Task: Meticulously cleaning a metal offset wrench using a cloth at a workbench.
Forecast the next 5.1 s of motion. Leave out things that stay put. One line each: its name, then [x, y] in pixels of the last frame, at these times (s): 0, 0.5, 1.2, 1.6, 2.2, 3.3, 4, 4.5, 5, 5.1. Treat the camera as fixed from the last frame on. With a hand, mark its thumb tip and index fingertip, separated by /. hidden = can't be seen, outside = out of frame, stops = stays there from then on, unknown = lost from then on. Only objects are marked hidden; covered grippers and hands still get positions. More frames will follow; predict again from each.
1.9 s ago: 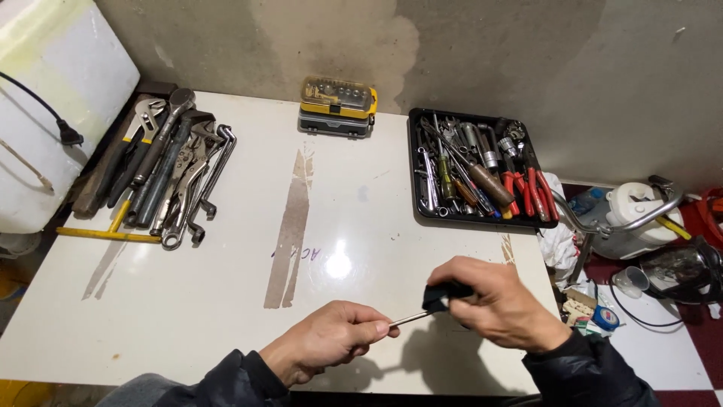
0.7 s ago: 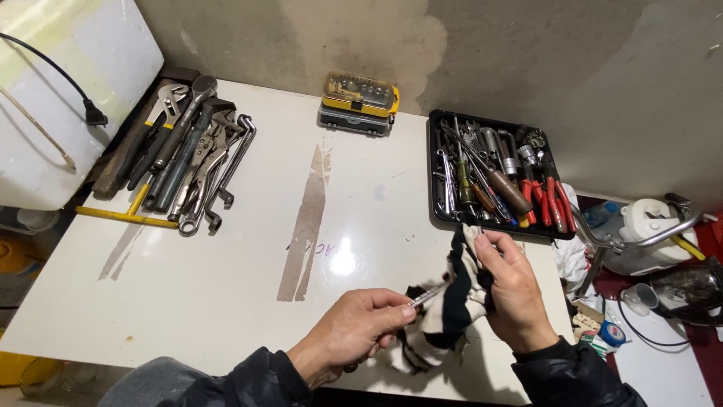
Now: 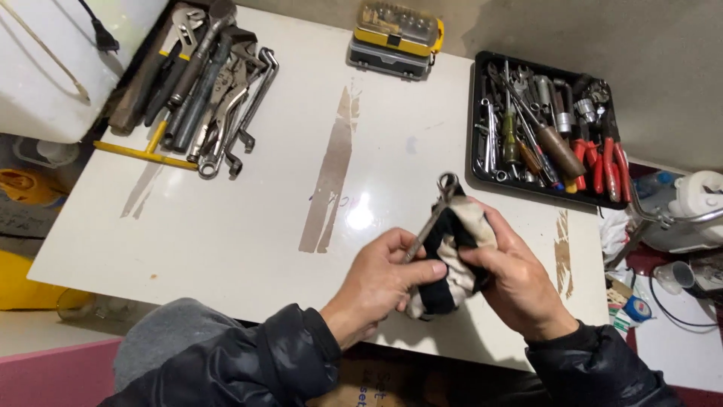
offset ring wrench: [413, 249] [408, 224] [439, 271] [446, 299] [435, 276] [439, 284] [450, 274] [450, 273] [439, 274] [439, 270]
black and white striped cloth: [452, 256] [463, 242] [467, 248] [478, 242] [465, 246] [459, 243] [495, 236] [477, 236] [467, 247] [464, 244]
left hand: [442, 268]/[423, 259] [424, 231]/[419, 237] [448, 276]/[442, 292] [458, 303]/[478, 304] [438, 287]/[424, 316] [448, 287]/[463, 290] [449, 282]/[472, 288] [447, 279]/[471, 286] [445, 281]/[437, 306] [441, 278]/[449, 290]
right hand: [463, 256]/[448, 205] [505, 213]/[490, 203] [476, 238]/[481, 204] [489, 226]/[484, 217] [476, 230]/[477, 225] [456, 241]/[460, 234] [514, 217]/[525, 197] [491, 234]/[504, 222] [453, 236]/[475, 225] [459, 234]/[478, 217]

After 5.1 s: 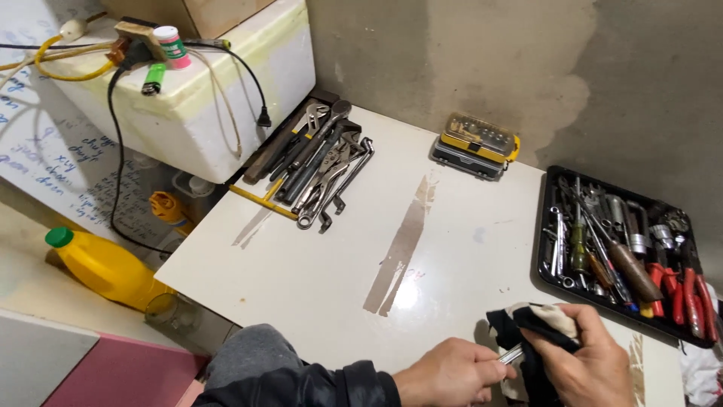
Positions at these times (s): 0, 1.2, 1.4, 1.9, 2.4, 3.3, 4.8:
offset ring wrench: [505, 360] [514, 360] [508, 355] [515, 348] [522, 366] [514, 353] [508, 345]
black and white striped cloth: [531, 341] [541, 347] [545, 344] [568, 348] [557, 362] [566, 340] [548, 325]
left hand: [507, 367]/[512, 383] [513, 363]/[533, 383] [510, 361]/[524, 379] [511, 348]/[531, 372] [526, 372]/[537, 395] [513, 358]/[529, 369] [503, 348]/[515, 369]
right hand: [527, 329]/[547, 317] [552, 339]/[561, 312] [540, 329]/[555, 310] [609, 328]/[586, 300] [593, 317]/[583, 315] [600, 316]/[591, 301] [565, 317]/[562, 284]

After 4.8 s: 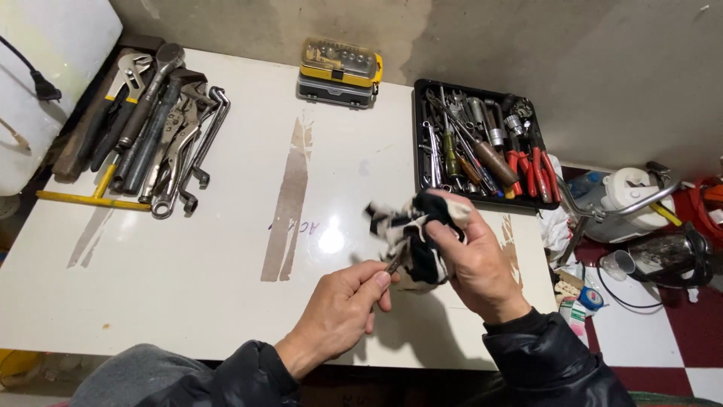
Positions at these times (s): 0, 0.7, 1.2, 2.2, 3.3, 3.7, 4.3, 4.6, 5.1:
offset ring wrench: [390, 269] [398, 284] [394, 285] [399, 296] [401, 295] [396, 295] [387, 296] [371, 244] [242, 163]
black and white striped cloth: [420, 237] [442, 268] [449, 280] [449, 298] [452, 255] [439, 255] [439, 256] [453, 247] [400, 293]
left hand: [385, 274]/[401, 288] [391, 291]/[396, 307] [389, 284]/[371, 314] [396, 297]/[359, 303] [402, 305]/[407, 311] [397, 299]/[417, 320] [394, 304]/[391, 321] [363, 258]/[375, 270] [237, 169]/[247, 181]
right hand: [431, 225]/[426, 194] [430, 241]/[427, 222] [428, 251]/[427, 240] [420, 285]/[416, 272] [457, 213]/[466, 208] [438, 228]/[454, 214] [450, 213]/[455, 207] [462, 212]/[476, 207] [391, 303]/[400, 287]

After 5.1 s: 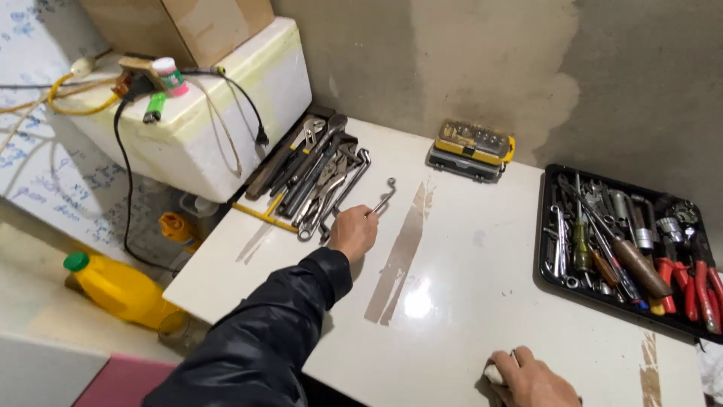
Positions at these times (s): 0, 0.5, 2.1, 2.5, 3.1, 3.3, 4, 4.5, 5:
offset ring wrench: [374, 210] [370, 185] stops
black and white striped cloth: [497, 374] [488, 359] [509, 369] [510, 375] [556, 356] [556, 356] [556, 356] [556, 356] [524, 352]
slim offset ring wrench: [563, 243] [563, 243] [563, 243] [563, 243] [563, 243] [563, 243] [587, 246] [479, 277] [463, 280]
left hand: [370, 214]/[374, 225] [364, 193]/[366, 195] unknown
right hand: [483, 383]/[497, 369] [480, 362]/[494, 365] [486, 364]/[492, 355] [487, 361]/[495, 349] [581, 308]/[581, 302] [587, 283]/[601, 289] [595, 271]/[587, 279] [512, 342]/[506, 358] [506, 384]/[514, 325]

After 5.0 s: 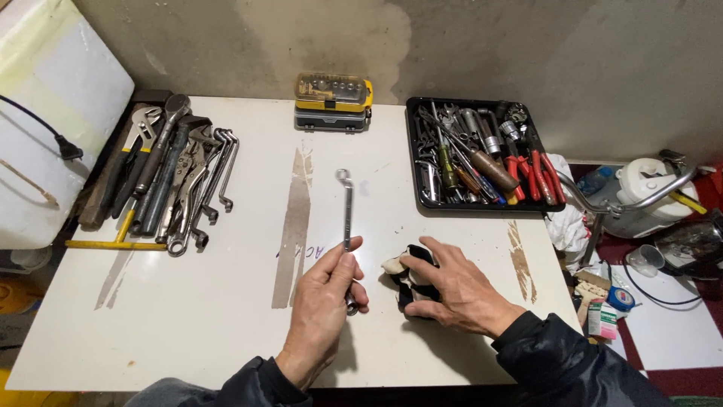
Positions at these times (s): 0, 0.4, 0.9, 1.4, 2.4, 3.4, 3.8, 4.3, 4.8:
black and white striped cloth: [413, 280] [419, 251] [412, 232] [391, 248] [369, 272] [394, 253] [403, 248] [427, 260] [424, 282]
slim offset ring wrench: [348, 235] [359, 253] [384, 269] [374, 281] [380, 258] [375, 269] [379, 263] [389, 285] [376, 274]
left hand: [350, 255]/[362, 238] [341, 250]/[364, 244] [354, 255]/[387, 263] [346, 255]/[379, 271] [342, 247]/[369, 294] [361, 266]/[366, 253] [364, 264]/[368, 257] [394, 298]/[391, 283] [366, 280]/[367, 269]
right hand: [408, 313]/[403, 259] [423, 262]/[418, 222] [417, 232]/[413, 201] [395, 269]/[387, 235] [372, 295]/[366, 267] [409, 262]/[393, 228] [416, 251]/[409, 222] [418, 257]/[428, 231] [418, 285]/[406, 250]

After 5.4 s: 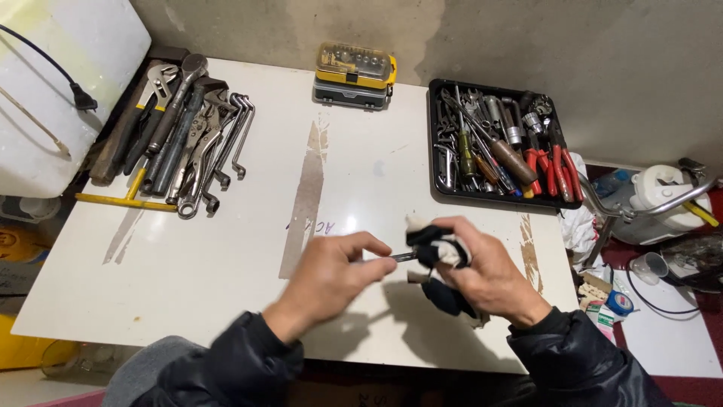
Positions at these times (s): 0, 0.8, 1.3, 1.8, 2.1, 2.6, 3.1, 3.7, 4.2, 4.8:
black and white striped cloth: [443, 265] [448, 251] [450, 245] [461, 238] [462, 242] [461, 247] [467, 250] [440, 249] [440, 249] [470, 231]
slim offset ring wrench: [400, 258] [407, 253] [407, 252] [410, 248] [412, 248] [418, 250] [423, 251] [417, 248] [405, 259] [417, 260]
left hand: [393, 264]/[394, 262] [400, 263]/[408, 276] [392, 256]/[408, 277] [388, 247]/[406, 270] [392, 248]/[413, 271] [399, 252]/[421, 277] [402, 253]/[425, 278] [407, 251]/[408, 291] [400, 245]/[390, 270] [405, 258]/[418, 281]
right hand: [442, 265]/[425, 233] [429, 235]/[431, 210] [433, 239]/[438, 204] [444, 235]/[446, 194] [452, 225]/[447, 196] [462, 211]/[455, 189] [470, 205]/[450, 199] [435, 224]/[426, 226] [423, 238]/[432, 233] [461, 210]/[460, 183]

